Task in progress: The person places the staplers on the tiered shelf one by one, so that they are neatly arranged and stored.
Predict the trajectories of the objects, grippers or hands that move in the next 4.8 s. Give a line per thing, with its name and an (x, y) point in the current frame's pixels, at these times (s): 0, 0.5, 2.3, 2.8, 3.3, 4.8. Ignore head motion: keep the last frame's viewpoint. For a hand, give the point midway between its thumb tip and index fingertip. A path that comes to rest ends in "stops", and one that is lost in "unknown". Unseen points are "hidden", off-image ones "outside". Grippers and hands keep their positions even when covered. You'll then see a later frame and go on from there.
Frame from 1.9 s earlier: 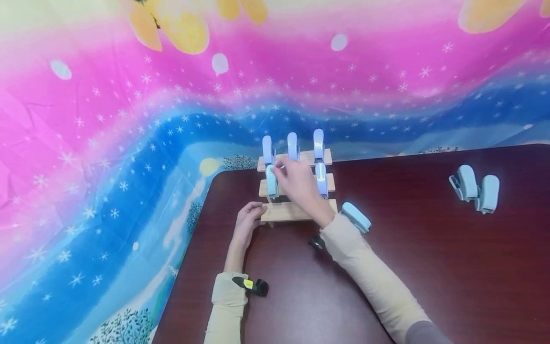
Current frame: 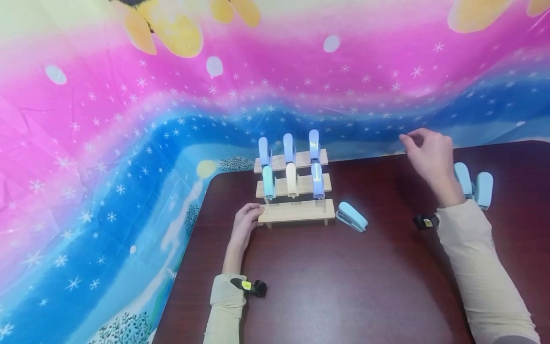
light blue stapler: (462, 179) (462, 179) (458, 182) (444, 182) (430, 181) (388, 173)
right hand: (409, 135) (410, 153) (461, 166) unknown

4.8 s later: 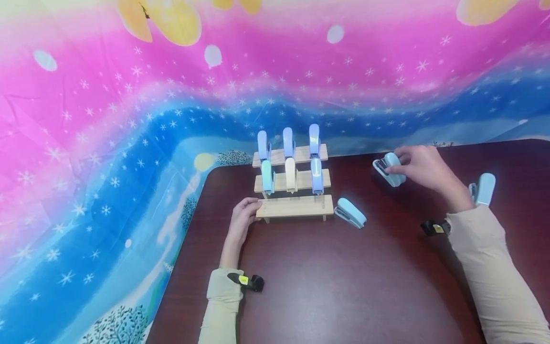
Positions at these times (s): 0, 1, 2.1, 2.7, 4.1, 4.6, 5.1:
light blue stapler: (389, 170) (385, 173) (360, 181) (342, 193) (335, 200) (332, 200) (330, 200)
right hand: (391, 163) (388, 167) (361, 173) (343, 184) (336, 191) (332, 190) (337, 185)

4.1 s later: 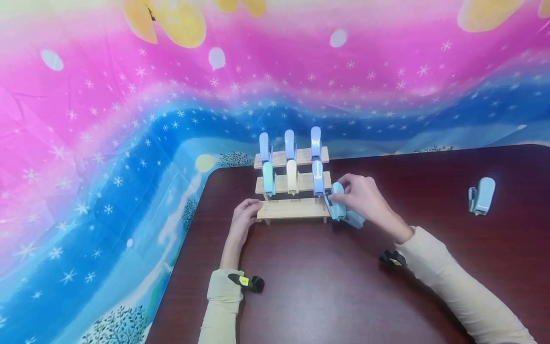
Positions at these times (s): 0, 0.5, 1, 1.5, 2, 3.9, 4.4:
light blue stapler: (353, 219) (353, 219) (353, 219) (351, 212) (362, 202) (435, 181) (424, 167)
right hand: (337, 193) (333, 192) (339, 187) (346, 201) (361, 191) (440, 172) (431, 156)

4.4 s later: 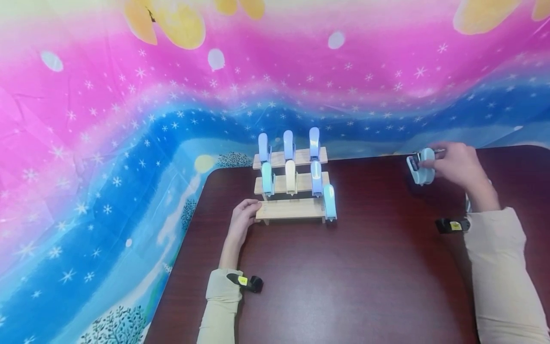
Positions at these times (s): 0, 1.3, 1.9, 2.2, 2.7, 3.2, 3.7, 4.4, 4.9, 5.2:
light blue stapler: (421, 167) (385, 153) (356, 156) (339, 166) (315, 183) (308, 195) (306, 200) (306, 206) stops
right hand: (428, 156) (393, 138) (362, 143) (342, 154) (317, 172) (307, 183) (304, 190) (305, 199) stops

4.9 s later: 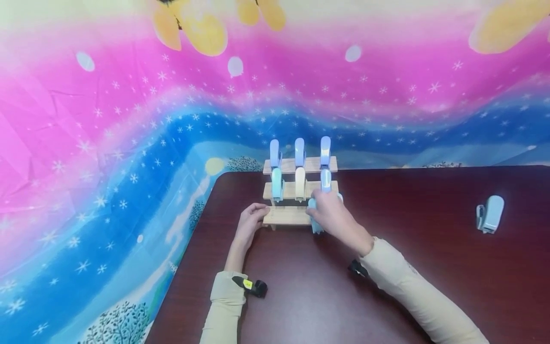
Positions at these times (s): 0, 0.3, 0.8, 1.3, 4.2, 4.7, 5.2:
right hand: (313, 207) (312, 207) (314, 204) (322, 182) unknown

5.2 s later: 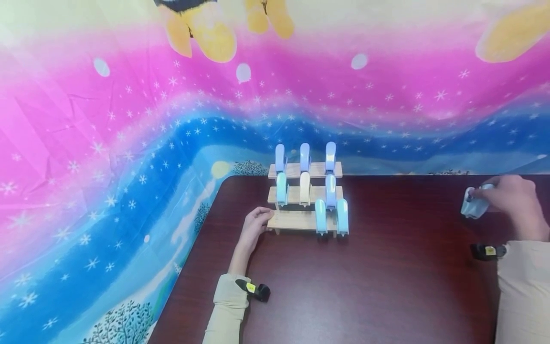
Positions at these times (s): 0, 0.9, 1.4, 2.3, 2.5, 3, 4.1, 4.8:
light blue stapler: hidden (454, 174) (427, 166) (360, 168) (345, 174) (312, 191) (299, 208) (298, 214)

